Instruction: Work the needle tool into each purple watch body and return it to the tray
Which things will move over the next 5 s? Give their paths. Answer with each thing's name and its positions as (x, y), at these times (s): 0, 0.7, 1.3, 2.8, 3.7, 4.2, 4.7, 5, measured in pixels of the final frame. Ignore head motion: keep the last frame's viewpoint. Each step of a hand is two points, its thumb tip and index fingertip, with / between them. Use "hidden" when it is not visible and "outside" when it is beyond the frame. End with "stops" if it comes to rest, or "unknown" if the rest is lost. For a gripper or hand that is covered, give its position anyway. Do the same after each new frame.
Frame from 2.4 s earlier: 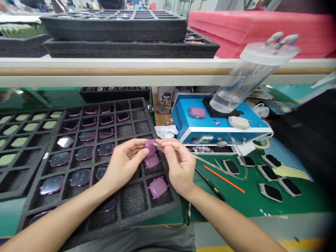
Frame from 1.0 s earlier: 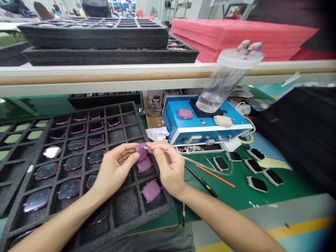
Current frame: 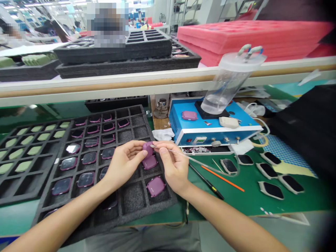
purple watch body: (148, 149) (142, 134) stops
purple watch body: (123, 123) (126, 125) (149, 149) (146, 151) (147, 149) stops
left hand: (152, 152)/(149, 146) (128, 127)/(130, 125) (151, 152)/(150, 145) (150, 152)/(150, 145) (151, 150)/(150, 144) stops

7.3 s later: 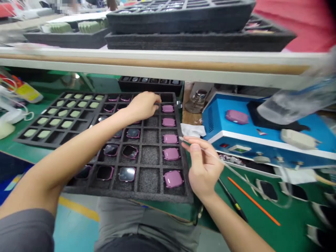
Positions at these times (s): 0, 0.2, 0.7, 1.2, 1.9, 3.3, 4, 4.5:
purple watch body: (130, 152) (132, 153) (166, 131) (173, 138) (169, 131) (169, 135) (170, 134) (173, 132)

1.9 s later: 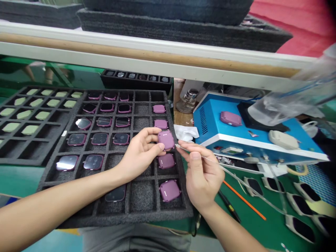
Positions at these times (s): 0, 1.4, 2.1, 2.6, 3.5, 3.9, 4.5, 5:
purple watch body: (166, 139) (168, 144) (169, 144) (173, 141) stops
left hand: (169, 146)/(163, 132) (177, 154)/(174, 137) (178, 154)/(174, 136) (179, 151)/(173, 135) stops

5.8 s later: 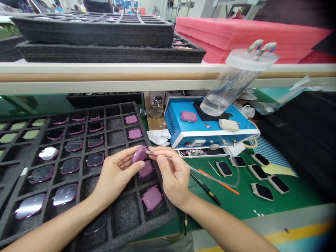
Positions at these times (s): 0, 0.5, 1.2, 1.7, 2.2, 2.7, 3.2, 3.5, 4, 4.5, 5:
needle tool with clear tube: (153, 154) (153, 155) (153, 154) (154, 155) (154, 159) (151, 172) (148, 167) (147, 167) (146, 167) (146, 168) (147, 165)
purple watch body: (139, 155) (141, 156) (139, 155) (140, 153) (127, 113) stops
purple watch body: (96, 223) (96, 223) (96, 223) (96, 223) (96, 223) (94, 227) (139, 168) (139, 168) (139, 169) (139, 170) (138, 165)
left hand: (150, 162)/(144, 146) (149, 163)/(146, 147) (150, 163)/(144, 146) (145, 156)/(144, 146) (130, 110)/(130, 111) (87, 241)/(106, 223) (140, 177)/(140, 159) (140, 175)/(140, 158) (140, 176)/(141, 159) (141, 177)/(141, 159) (142, 173)/(139, 156)
right hand: (160, 157)/(152, 156) (160, 157)/(153, 156) (160, 156)/(152, 155) (161, 158)/(154, 158) (162, 159)/(155, 158) (160, 168)/(156, 164) (155, 170)/(147, 169) (155, 169)/(147, 167) (155, 169)/(148, 168) (155, 169)/(147, 169) (154, 165)/(146, 166)

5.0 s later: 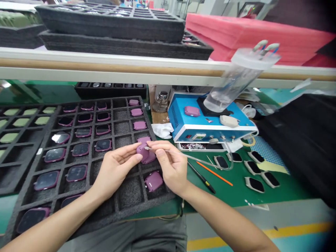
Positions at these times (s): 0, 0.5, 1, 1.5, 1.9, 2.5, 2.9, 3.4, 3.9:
needle tool with clear tube: (152, 149) (152, 149) (152, 149) (152, 150) (152, 150) (155, 156) (154, 155) (151, 155) (151, 152)
purple watch body: (143, 150) (142, 151) (143, 151) (143, 151) (143, 151) (137, 196) (131, 193) stops
purple watch body: (71, 201) (71, 201) (71, 201) (71, 201) (71, 201) (71, 201) (79, 209) (143, 155) (144, 154)
left hand: (147, 156)/(144, 143) (146, 155)/(143, 143) (146, 156)/(144, 143) (146, 157)/(144, 144) (145, 157)/(143, 144) (127, 203)/(140, 191) (65, 231)/(83, 212) (146, 155)/(144, 149) (146, 156)/(144, 148)
right hand: (158, 149)/(150, 150) (158, 149)/(150, 150) (158, 149)/(150, 150) (158, 150)/(150, 151) (157, 150)/(151, 150) (163, 157)/(157, 156) (160, 158)/(155, 156) (160, 157)/(152, 156) (160, 155)/(152, 154)

